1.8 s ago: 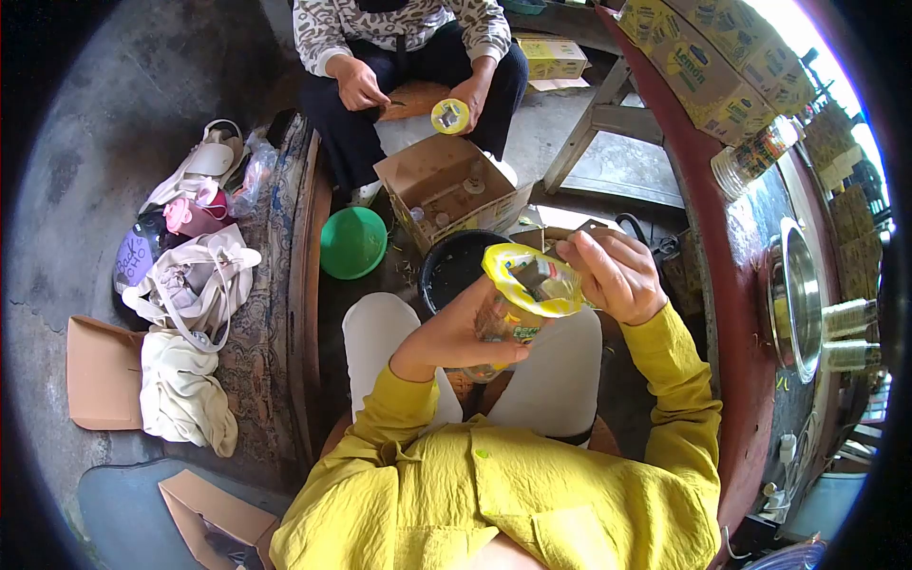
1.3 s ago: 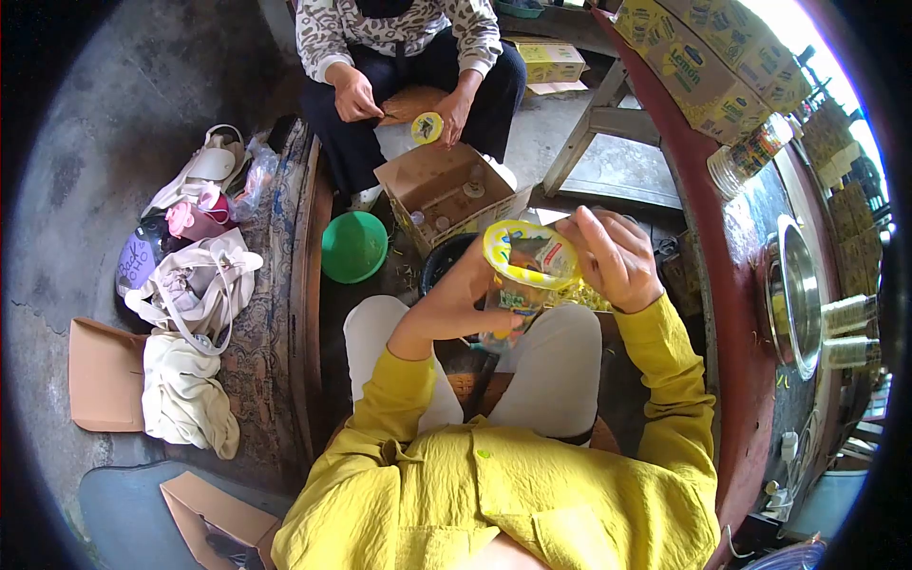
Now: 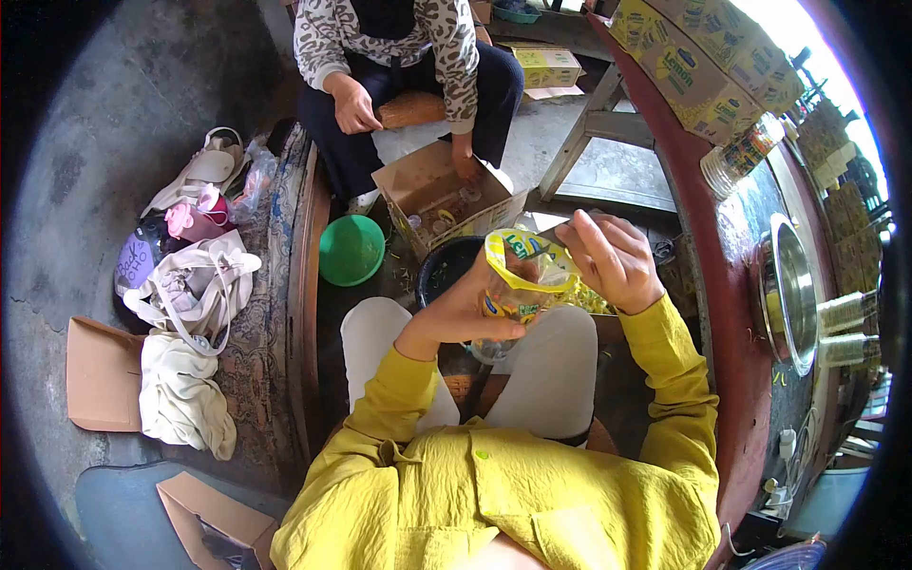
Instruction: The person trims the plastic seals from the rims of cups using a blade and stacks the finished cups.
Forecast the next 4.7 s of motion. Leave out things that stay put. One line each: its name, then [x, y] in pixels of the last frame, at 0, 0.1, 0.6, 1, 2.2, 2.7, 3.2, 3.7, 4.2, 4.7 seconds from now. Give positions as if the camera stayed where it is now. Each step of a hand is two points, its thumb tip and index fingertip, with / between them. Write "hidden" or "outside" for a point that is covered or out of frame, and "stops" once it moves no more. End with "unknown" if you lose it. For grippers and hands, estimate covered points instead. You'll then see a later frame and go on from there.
clear plastic cup with yellow rim: [522, 284] [521, 261] [523, 276] [526, 320] [534, 326] [519, 289] [506, 274] [496, 270] [491, 268] [484, 262]
small metal blade: [551, 235] [555, 227] [551, 238] [573, 239] hidden hidden hidden hidden hidden hidden
left hand: [520, 331]/[533, 257] [518, 310]/[518, 231] [534, 325]/[535, 269] [520, 383]/[554, 340] [530, 389]/[554, 336] [528, 326]/[520, 263] [522, 311]/[504, 249] [513, 308]/[490, 247] [504, 306]/[483, 249] [501, 308]/[473, 243]
right hand: [576, 244]/[572, 208] [574, 241]/[569, 201] [567, 253]/[559, 213] [569, 273]/[566, 243] [608, 252]/[604, 245] [617, 249]/[618, 238] [618, 241]/[616, 236] [621, 235]/[607, 214] [627, 242]/[606, 216] [620, 242]/[604, 206]

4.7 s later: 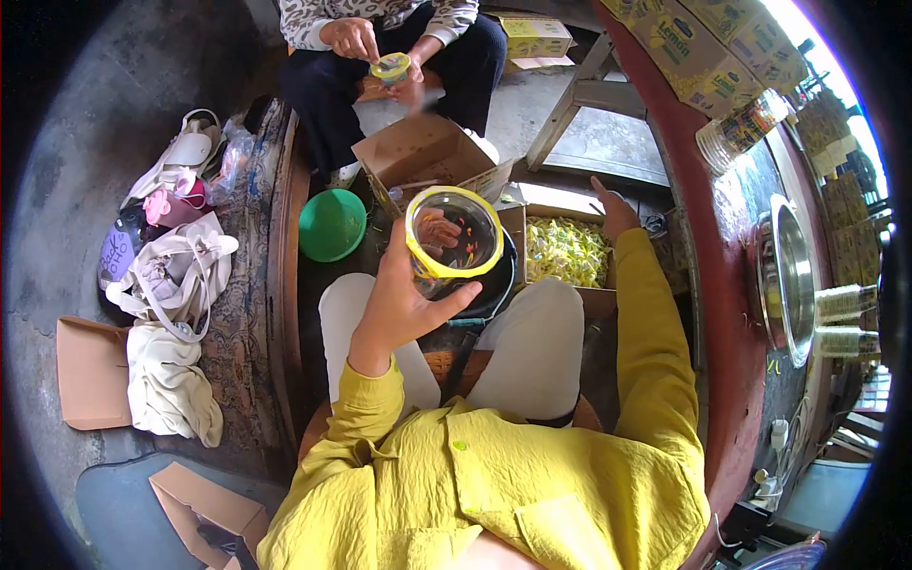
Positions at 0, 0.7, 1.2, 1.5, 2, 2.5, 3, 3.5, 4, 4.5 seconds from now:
clear plastic cup with yellow rim: [453, 237] [454, 233] [460, 250] [461, 251] [473, 256] [480, 262] [474, 264] [489, 275] [495, 284] [485, 278]
small metal blade: hidden [535, 280] [518, 289] [532, 286] [540, 265] [542, 249] [538, 259] [552, 257] [556, 256] [548, 263]
left hand: [473, 286]/[441, 216] [484, 278]/[433, 208] [501, 294]/[445, 217] [500, 295]/[449, 213] [505, 294]/[452, 220] [502, 297]/[454, 228] [499, 299]/[450, 228] [506, 311]/[468, 236] [506, 321]/[478, 243] [502, 324]/[474, 242]
right hand: [609, 214]/[593, 177] [527, 287]/[545, 278] [515, 291]/[524, 289] [520, 291]/[537, 288] [521, 279]/[537, 277] [525, 267]/[540, 265] [525, 276]/[541, 272] [538, 273]/[552, 270] stops

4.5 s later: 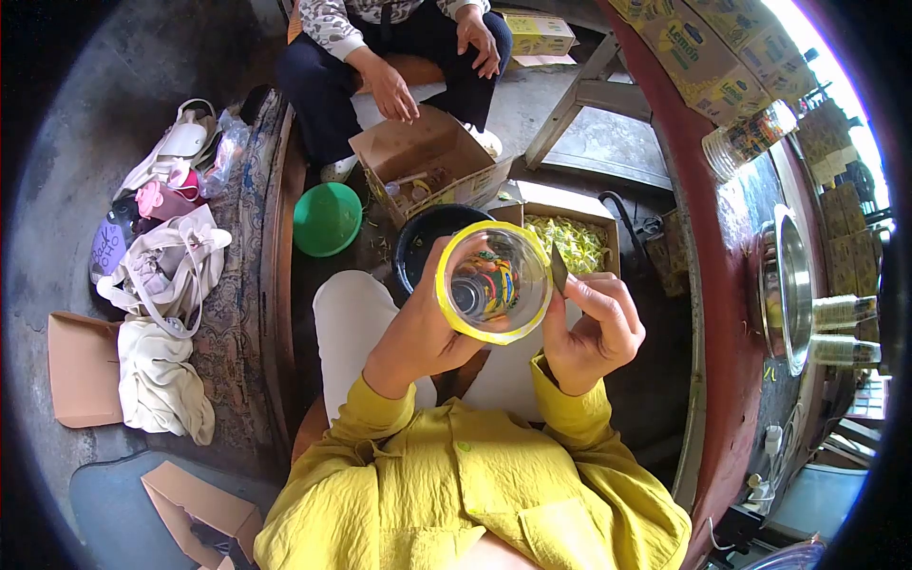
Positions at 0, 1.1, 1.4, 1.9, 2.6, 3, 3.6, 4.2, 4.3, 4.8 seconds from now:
clear plastic cup with yellow rim: [492, 282] [500, 301] [494, 293] [496, 303] [491, 325] [497, 357] [500, 382] [496, 397] [491, 392] [488, 392]
small metal blade: [559, 269] [563, 277] [565, 279] [576, 291] [566, 313] [571, 329] [582, 378] [584, 388] [582, 397] [569, 401]
left hand: [508, 330]/[482, 245] [504, 346]/[508, 262] [498, 341]/[491, 251] [503, 355]/[494, 258] [513, 388]/[494, 284] [512, 410]/[500, 311] [508, 427]/[495, 339] [516, 442]/[505, 359] [515, 440]/[501, 354] [510, 438]/[494, 357]

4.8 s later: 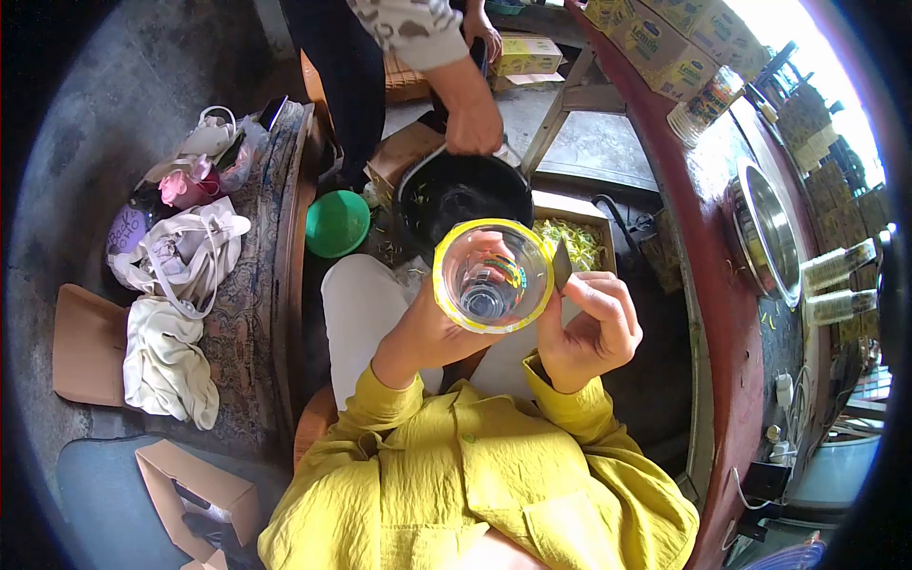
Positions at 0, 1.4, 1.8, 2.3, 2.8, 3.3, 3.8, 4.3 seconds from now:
clear plastic cup with yellow rim: [492, 276] [501, 293] [508, 285] [503, 274] [503, 278] [503, 287] [494, 261] [489, 253]
left hand: [516, 332]/[495, 238] [513, 351]/[504, 253] [513, 334]/[500, 245] [527, 328]/[505, 230] [522, 334]/[512, 239] [519, 344]/[522, 253] [521, 317]/[503, 224] [521, 311]/[490, 217]
right hand: [542, 284]/[567, 283] [548, 281]/[565, 270] [556, 275]/[574, 262] [553, 273]/[569, 269] [558, 278]/[576, 268] [555, 278]/[574, 270] [553, 279]/[576, 273] [543, 282]/[561, 279]

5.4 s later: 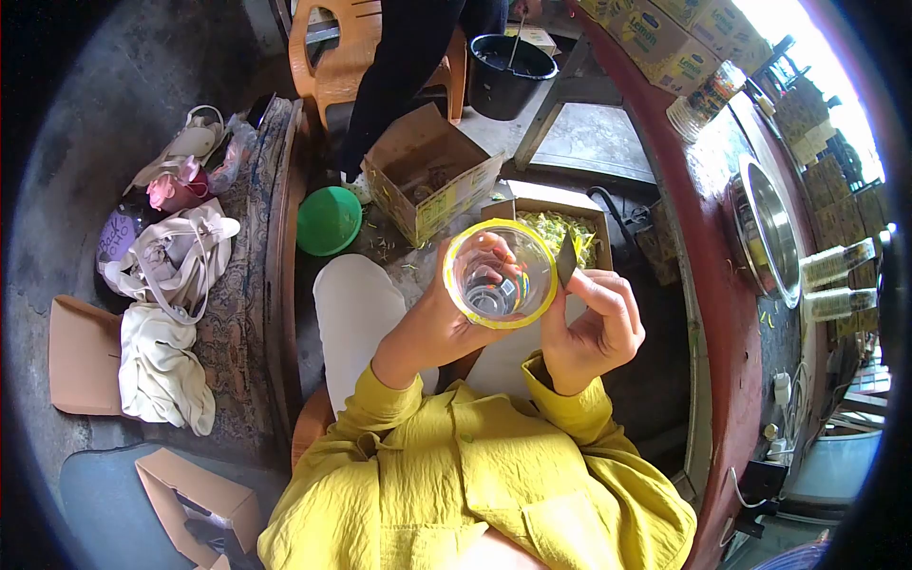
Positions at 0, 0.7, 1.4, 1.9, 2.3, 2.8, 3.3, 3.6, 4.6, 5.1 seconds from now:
clear plastic cup with yellow rim: [499, 275] [497, 278] [491, 270] [504, 279] [504, 257] [500, 257] [502, 270] [504, 279] [500, 290] [503, 288]
left hand: [521, 329]/[494, 235] [516, 335]/[502, 245] [515, 333]/[497, 232] [519, 335]/[506, 236] [523, 313]/[501, 212] [526, 309]/[502, 214] [524, 321]/[508, 231] [518, 328]/[510, 243] [522, 337]/[512, 247] [521, 342]/[504, 258]

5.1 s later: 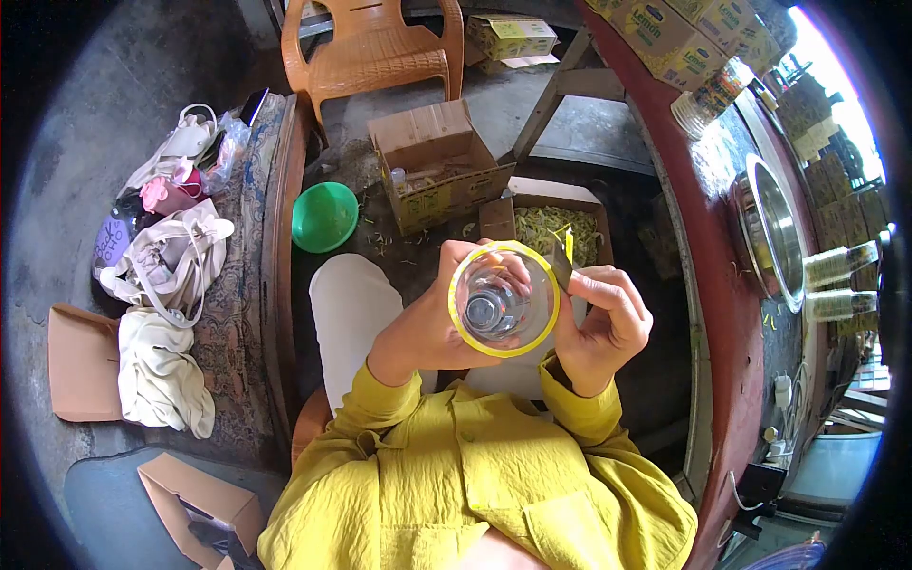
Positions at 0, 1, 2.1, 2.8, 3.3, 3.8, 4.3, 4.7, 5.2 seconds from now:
clear plastic cup with yellow rim: [502, 299] [494, 234] [493, 226] [490, 227] [489, 226] [485, 223] [488, 229] [485, 219] [493, 230]
small metal blade: [560, 265] [553, 225] [547, 195] [546, 200] [541, 202] [538, 202] [543, 205] [548, 215] [549, 207]
left hand: [520, 353]/[502, 268] [521, 286]/[492, 194] [512, 269]/[494, 189] [508, 271]/[495, 196] [506, 270]/[498, 202] [504, 267]/[494, 194] [505, 273]/[500, 195] [505, 266]/[491, 183] [510, 273]/[500, 195]
right hand: [554, 285]/[568, 278] [538, 242]/[556, 234] [535, 219]/[550, 205] [538, 220]/[550, 208] [536, 218]/[547, 209] [532, 220]/[544, 209] [534, 223]/[549, 213] stops

